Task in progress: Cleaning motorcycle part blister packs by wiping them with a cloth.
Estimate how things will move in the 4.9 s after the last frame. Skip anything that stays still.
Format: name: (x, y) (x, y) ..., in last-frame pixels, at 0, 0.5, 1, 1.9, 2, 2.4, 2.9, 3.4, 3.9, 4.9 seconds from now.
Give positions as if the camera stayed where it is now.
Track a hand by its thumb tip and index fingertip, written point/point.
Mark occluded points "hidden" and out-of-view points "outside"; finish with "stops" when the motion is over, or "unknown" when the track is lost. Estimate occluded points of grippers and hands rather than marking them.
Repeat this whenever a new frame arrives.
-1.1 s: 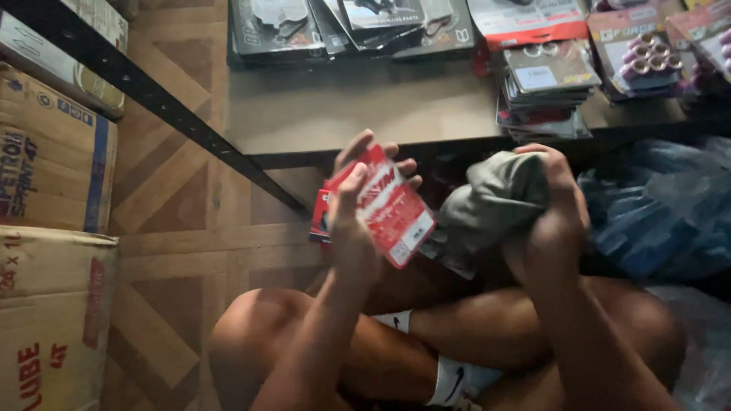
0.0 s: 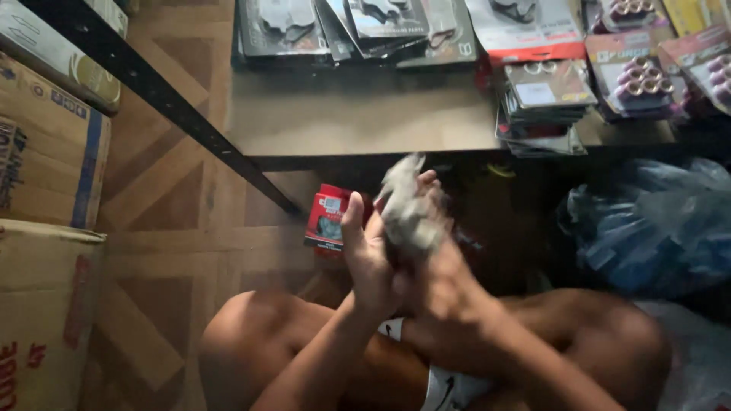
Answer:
grey-green cloth: (409, 208) (374, 240) (383, 212) (405, 213) (434, 203) (475, 233) hidden hidden hidden hidden
red and white blister pack: (383, 217) (388, 202) (402, 201) (412, 234) (413, 237) (407, 232) (441, 238) (453, 240) (485, 241) hidden
left hand: (344, 194)/(419, 171) (342, 186)/(411, 164) (342, 189)/(420, 165) (370, 182)/(432, 179) (377, 179)/(432, 176) (390, 184)/(413, 157) (431, 206)/(424, 181) (451, 223)/(450, 215) (441, 216)/(423, 194) (424, 204)/(410, 188)
right hand: (399, 302)/(393, 247) (404, 295)/(406, 220) (396, 283)/(395, 212) (417, 252)/(413, 205) (440, 231)/(438, 207) (552, 196)/(487, 184) (466, 228)/(457, 218) (486, 217)/(490, 193) (511, 230)/(513, 212) (441, 226)/(446, 226)

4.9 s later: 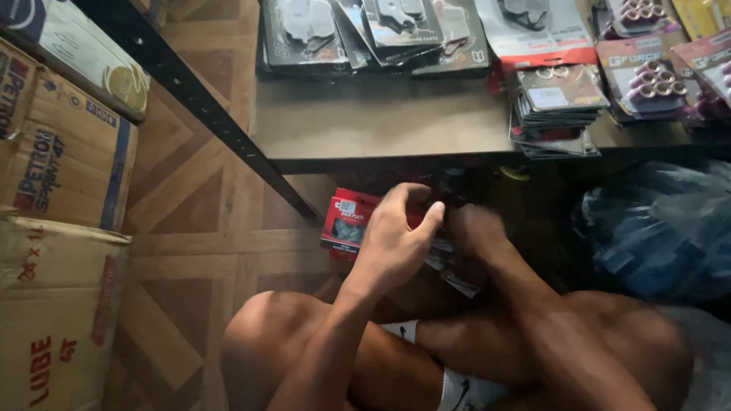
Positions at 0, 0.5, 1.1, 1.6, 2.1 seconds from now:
grey-green cloth: hidden hidden hidden (473, 279) (434, 196)
red and white blister pack: hidden hidden (444, 213) (444, 228) hidden
left hand: (439, 204)/(425, 189) (442, 206)/(430, 195) (423, 189)/(413, 189) (437, 202)/(450, 199) (410, 184)/(455, 191)
right hand: (453, 230)/(458, 230) (443, 226)/(448, 226) (448, 226)/(460, 199) (447, 267)/(446, 225) (443, 236)/(450, 200)

